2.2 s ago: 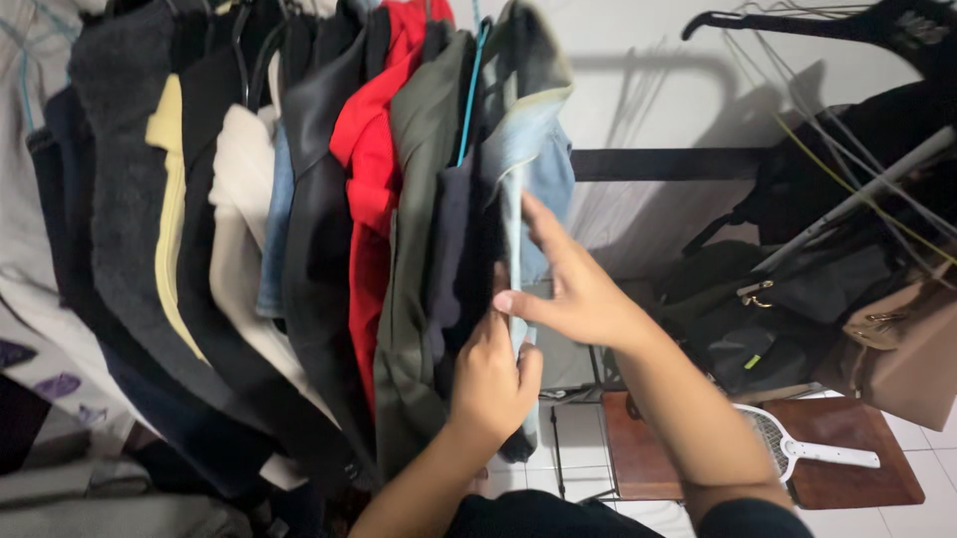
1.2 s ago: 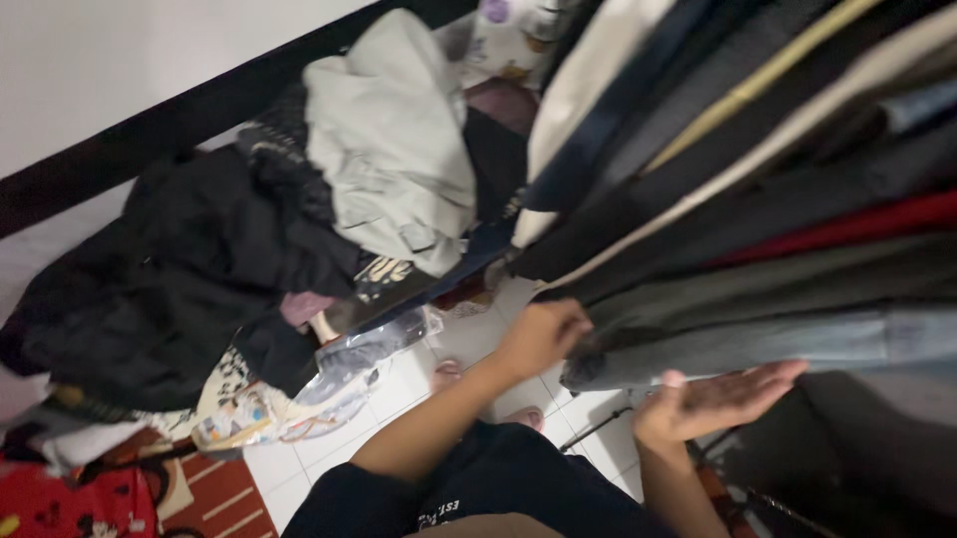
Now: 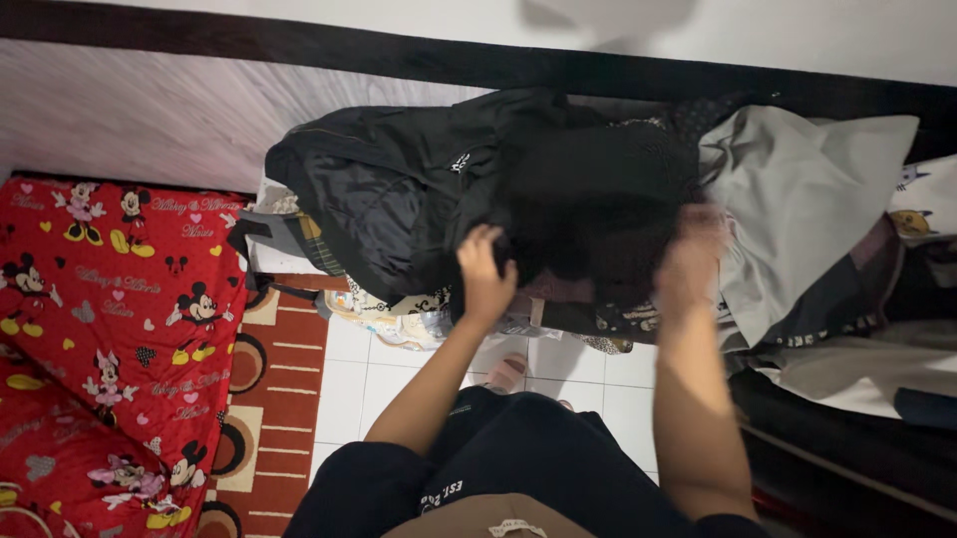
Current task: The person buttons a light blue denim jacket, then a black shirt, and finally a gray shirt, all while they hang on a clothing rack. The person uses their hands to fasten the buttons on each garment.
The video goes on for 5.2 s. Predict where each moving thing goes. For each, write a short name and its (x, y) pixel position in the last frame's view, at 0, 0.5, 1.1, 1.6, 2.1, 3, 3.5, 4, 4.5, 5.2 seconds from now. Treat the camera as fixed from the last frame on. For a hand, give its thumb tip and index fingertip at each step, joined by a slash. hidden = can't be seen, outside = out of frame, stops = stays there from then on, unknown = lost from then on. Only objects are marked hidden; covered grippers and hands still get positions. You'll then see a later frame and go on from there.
black button-up shirt: (598, 202) (773, 241) (583, 226) (927, 359) outside outside outside hidden hidden hidden
left hand: (512, 265)/(498, 227) (485, 222)/(489, 173) (605, 309)/(617, 293) (579, 224)/(527, 170) (866, 453)/outside outside outside unknown
right hand: (687, 220)/(699, 193) outside (554, 277)/(580, 255) outside outside outside outside unknown

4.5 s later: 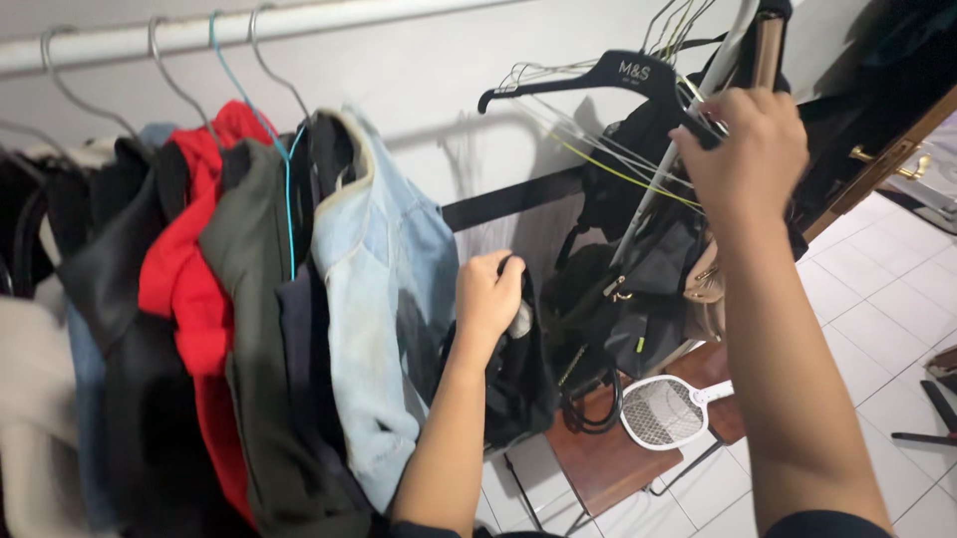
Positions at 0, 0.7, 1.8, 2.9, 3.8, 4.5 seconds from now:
black button-up shirt: (508, 366) (523, 343) (591, 311) (612, 290) (567, 310) (553, 352)
black plastic M&S hanger: (636, 72) (629, 64) (651, 39) (731, 9) (783, 4) (783, 4)
silver wire hanger: hidden hidden (671, 156) (896, 92) (697, 105) (630, 133)
bunch of green and gray wire hangers: (628, 134) (628, 134) (639, 89) (866, 120) (701, 115) (663, 137)
left hand: (515, 260)/(512, 267) (502, 237)/(499, 245) (655, 113)/(629, 129) (705, 93)/(678, 136) (588, 202)/(568, 213) (572, 224)/(557, 226)
right hand: (679, 141)/(706, 124) (663, 115)/(687, 97) (677, 84)/(675, 75) (913, 28)/(924, 32) (719, 18)/(711, 35) (648, 64)/(664, 65)

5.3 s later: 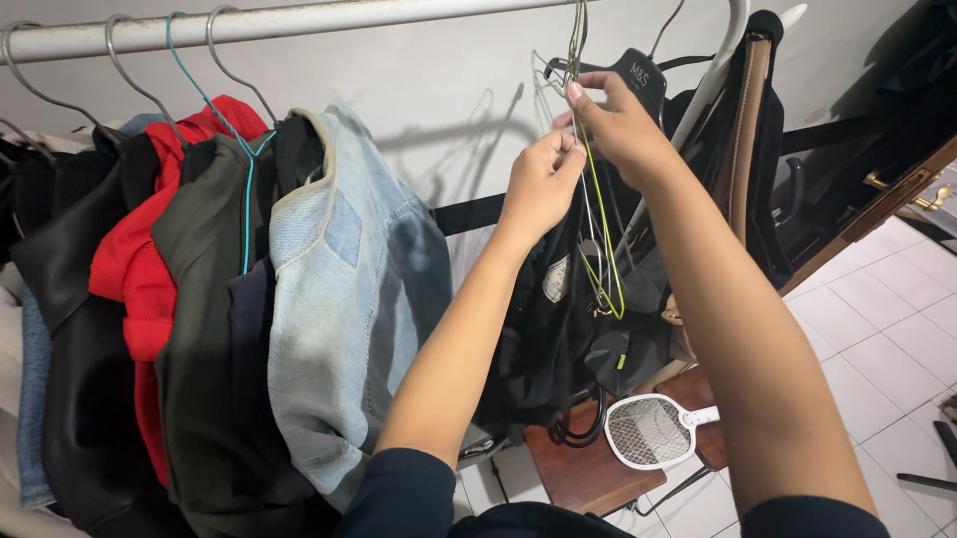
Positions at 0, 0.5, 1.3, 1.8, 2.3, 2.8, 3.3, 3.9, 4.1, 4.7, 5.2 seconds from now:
black button-up shirt: (538, 329) (519, 339) (521, 361) (487, 367) (463, 339) (455, 302) (476, 354) (498, 345) (505, 352) (496, 364) (459, 366)
silver wire hanger: (583, 172) (565, 189) (568, 200) (609, 211) (610, 318) (560, 338) (550, 343) (501, 299) (517, 305) (519, 261) (408, 252)
bunch of green and gray wire hangers: (598, 187) (604, 190) (572, 207) stops
left hand: (580, 149)/(577, 163) (564, 152)/(561, 166) (562, 167)/(557, 169) (499, 249)/(501, 226) (464, 232)/(464, 196) (573, 317)/(585, 290) (539, 292)/(520, 274) (479, 268)/(455, 265) (490, 270)/(463, 278) (499, 251)/(483, 254) (385, 207)/(380, 207)
right hand: (575, 92)/(577, 89) (580, 81)/(595, 76) (561, 87)/(585, 76) (629, 77)/(627, 104) (662, 306)/(666, 324) (567, 327)/(566, 318) (544, 348)/(556, 323) (647, 343)/(651, 334) (620, 352)/(633, 365) (504, 275)/(523, 274) (435, 261)/(449, 266)

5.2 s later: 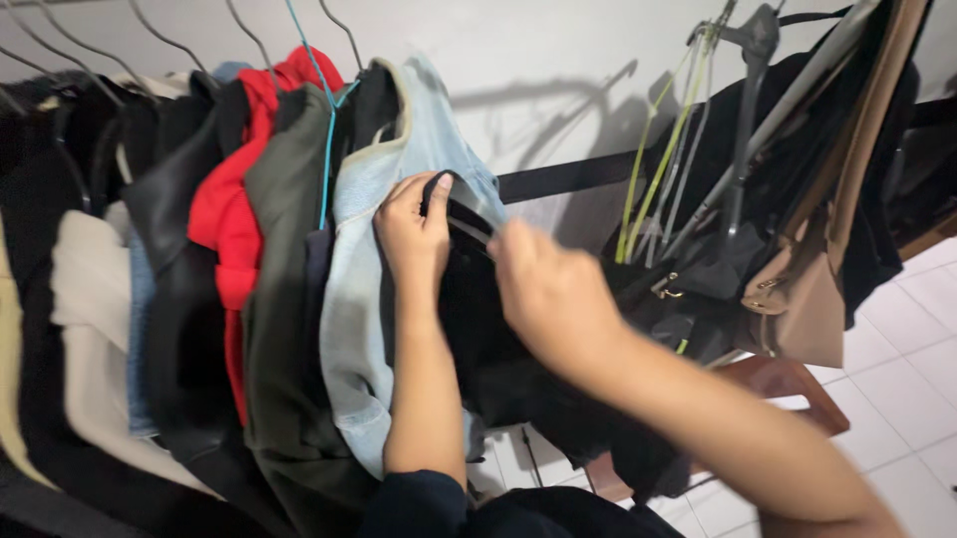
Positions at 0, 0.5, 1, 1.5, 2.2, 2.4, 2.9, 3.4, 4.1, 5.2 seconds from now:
black button-up shirt: (516, 351) (595, 263) (587, 231) (616, 219) (609, 227) (610, 227) (599, 229) stops
silver wire hanger: (478, 227) (587, 84) (573, 176) stops
left hand: (449, 176)/(442, 176) (497, 167)/(489, 141) (518, 224)/(507, 218) (525, 264)/(516, 253) (558, 286)/(551, 272) (557, 283)/(546, 265) (521, 277)/(513, 268) (526, 285)/(519, 285) (540, 296)/(534, 294) (536, 290)/(530, 296)
right hand: (506, 240)/(522, 246) (624, 12)/(635, 19) (607, 165)/(636, 163) (572, 275)/(584, 291) (598, 313)/(592, 321) (598, 322)/(594, 331) (588, 319)/(591, 322) (583, 309)/(598, 310) (564, 303)/(581, 287) (543, 303)/(555, 294)

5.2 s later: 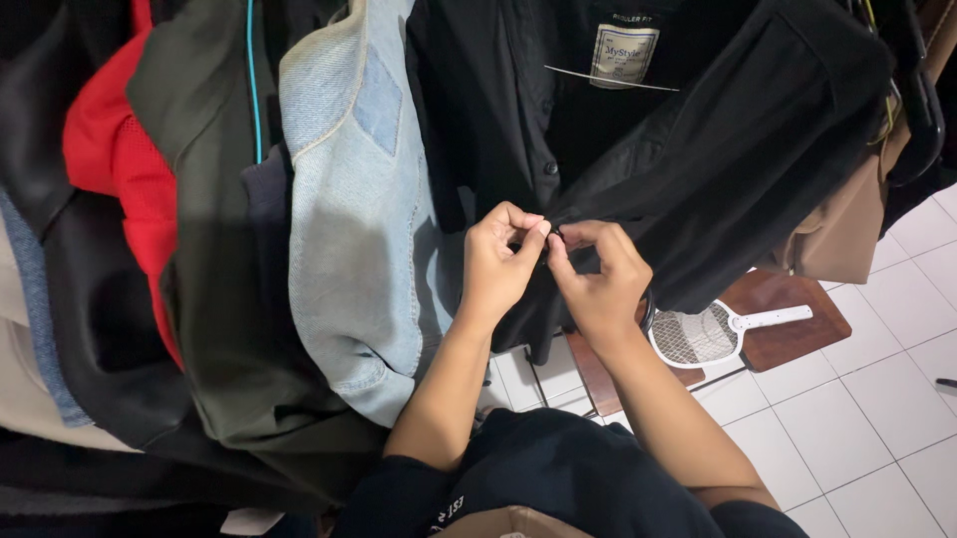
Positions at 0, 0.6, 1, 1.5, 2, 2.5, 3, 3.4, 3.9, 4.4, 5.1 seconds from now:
black button-up shirt: (628, 157) (629, 161) (625, 161) (624, 157) (633, 152) (624, 150) (630, 156) (625, 176) (615, 172) stops
left hand: (546, 225)/(539, 231) (545, 225)/(538, 223) (561, 200)/(537, 202) (559, 172)/(544, 179) (572, 170)/(557, 177) (574, 189)/(562, 167) (567, 177)/(568, 168) (553, 155)/(550, 149) (551, 83)/(540, 73) (541, 75)/(517, 58) (544, 68)/(556, 59)
right hand: (555, 239)/(570, 229) (563, 221)/(566, 217) (575, 203)/(592, 189) (597, 201)/(608, 207) (596, 190)/(592, 194) (580, 166)/(586, 176) (587, 177)/(604, 173) (648, 141)/(647, 147) (650, 165)/(664, 160) (651, 172)/(659, 166) (655, 155)/(644, 154)

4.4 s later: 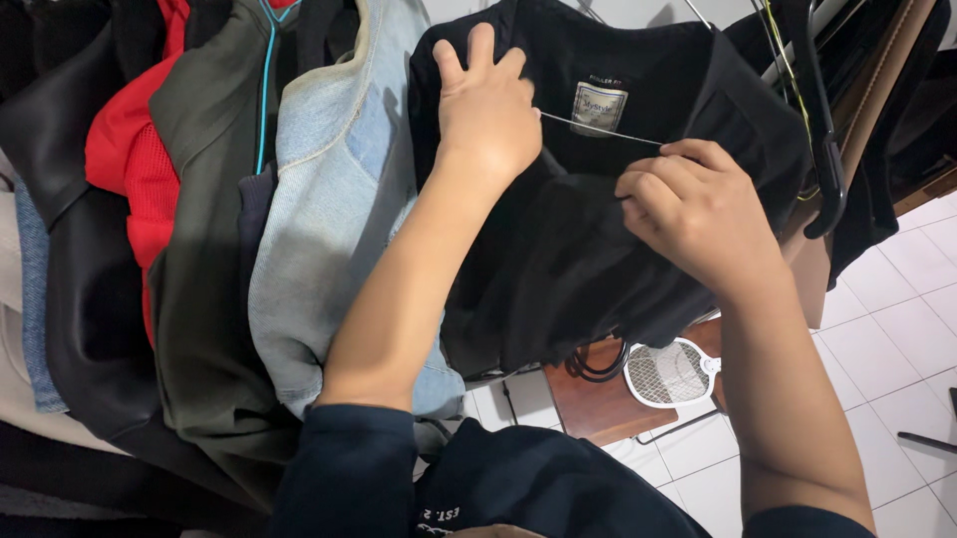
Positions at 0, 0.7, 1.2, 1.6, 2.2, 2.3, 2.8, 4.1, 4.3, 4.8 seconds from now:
silver wire hanger: (601, 130) (601, 130) (601, 130) (601, 130) (601, 130) (601, 130) (601, 130) (601, 130) (601, 130) (614, 3)
left hand: (535, 110)/(514, 94) (537, 103)/(549, 96) (606, 115)/(603, 103) (600, 127)/(600, 105) (602, 125)/(598, 95) (604, 125)/(600, 95) (596, 120)/(594, 90) (575, 145)/(563, 136) (563, 152)/(556, 138) (544, 171)/(531, 146)
right hand: (631, 198)/(637, 191) (634, 182)/(623, 180) (621, 135)/(636, 126) (618, 128)/(627, 109) (629, 103)/(622, 98) (635, 101)/(627, 97) (627, 118)/(627, 103) (585, 141)/(591, 125) (580, 144)/(584, 119) (669, 115)/(691, 50)

